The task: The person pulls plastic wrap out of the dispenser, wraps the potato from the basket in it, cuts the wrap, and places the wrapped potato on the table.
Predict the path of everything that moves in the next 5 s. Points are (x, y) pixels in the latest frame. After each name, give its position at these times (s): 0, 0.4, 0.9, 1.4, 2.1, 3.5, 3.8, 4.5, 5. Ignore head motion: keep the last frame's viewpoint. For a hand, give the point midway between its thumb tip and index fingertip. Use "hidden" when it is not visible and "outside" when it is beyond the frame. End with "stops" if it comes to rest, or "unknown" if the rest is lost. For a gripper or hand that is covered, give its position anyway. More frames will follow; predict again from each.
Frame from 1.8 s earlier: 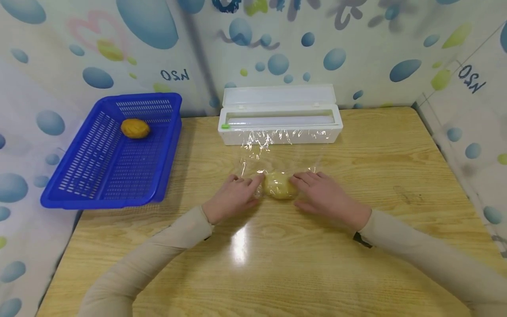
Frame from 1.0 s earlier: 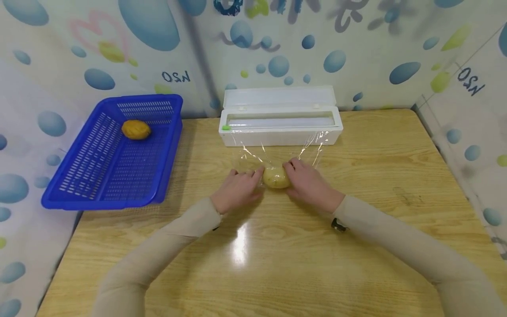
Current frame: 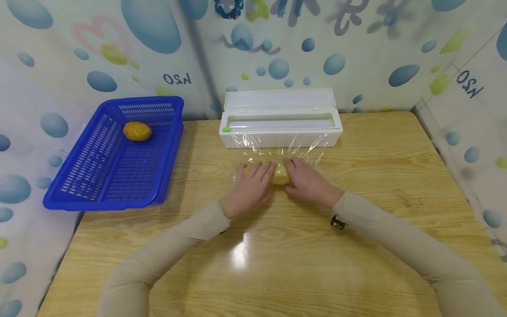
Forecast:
pale yellow potato: (278, 174) (279, 171) (278, 166) (278, 161) stops
clear plastic wrap sheet: (279, 153) (280, 151) (279, 150) (279, 149) (278, 147) (254, 158) stops
left hand: (269, 178) (270, 173) (266, 168) (264, 163) (259, 157) (222, 130) stops
right hand: (282, 173) (281, 170) (281, 166) (280, 160) (281, 155) (291, 155) (284, 149) (230, 131) (223, 133)

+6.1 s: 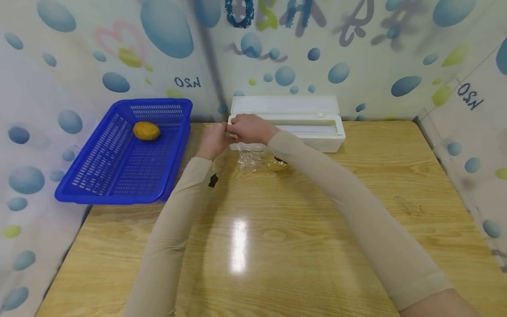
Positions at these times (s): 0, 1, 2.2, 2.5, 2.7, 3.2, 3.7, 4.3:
right hand: (230, 137) (245, 133) (335, 134) (334, 134) (330, 131) (334, 131) (334, 131) (323, 136)

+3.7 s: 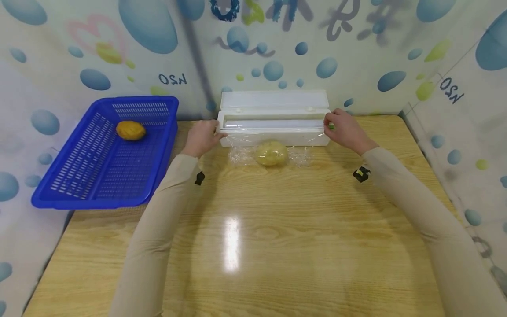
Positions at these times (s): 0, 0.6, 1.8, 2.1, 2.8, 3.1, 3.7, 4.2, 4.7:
left hand: (217, 135) (218, 130) (234, 155) (236, 161) (231, 146) (231, 145) (235, 156) (231, 154) (249, 148)
right hand: (323, 127) (312, 133) (302, 161) (298, 164) (297, 165) (296, 165) (296, 163) (301, 162) (266, 147)

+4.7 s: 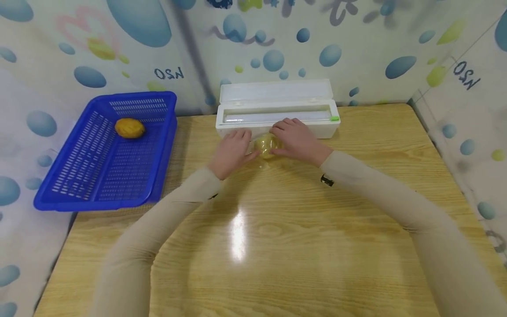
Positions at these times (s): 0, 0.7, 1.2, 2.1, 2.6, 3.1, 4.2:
pale yellow potato: (268, 146) (269, 145) (271, 146) (272, 151) (273, 153) stops
clear plastic wrap sheet: (267, 147) (269, 146) (271, 146) (276, 151) (281, 154) (284, 155) (289, 156)
left hand: (249, 144) (261, 143) (262, 144) (263, 155) (265, 155) (266, 155) (278, 155)
right hand: (268, 143) (268, 148) (269, 150) (281, 152) (286, 152) stops

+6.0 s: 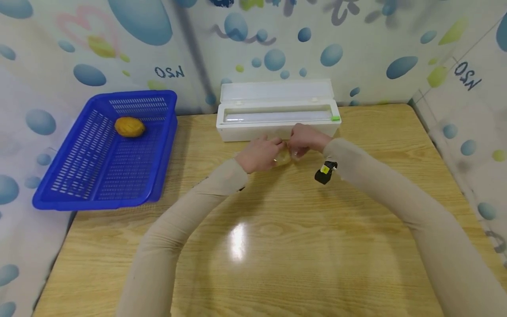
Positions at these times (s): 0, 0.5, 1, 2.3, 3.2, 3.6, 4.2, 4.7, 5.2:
clear plastic wrap sheet: (284, 153) (283, 153) (286, 153) (274, 153) stops
left hand: (276, 155) (277, 154) (277, 155) (273, 150) (269, 156) (271, 152) (270, 147) stops
right hand: (287, 147) (285, 148) (293, 138) (276, 148) (273, 147) (278, 149) (280, 151) (276, 151) (273, 154)

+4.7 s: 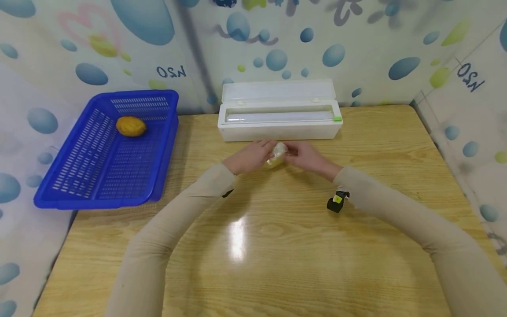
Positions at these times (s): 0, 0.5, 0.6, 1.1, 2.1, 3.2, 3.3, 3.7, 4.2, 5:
left hand: (271, 148) (271, 147) (272, 147) (273, 149) (273, 150) (255, 169) (256, 169) (265, 168) stops
right hand: (278, 151) (275, 154) (274, 154) (284, 150) (276, 155) (263, 158) (265, 156) (270, 155) (264, 147) (271, 147)

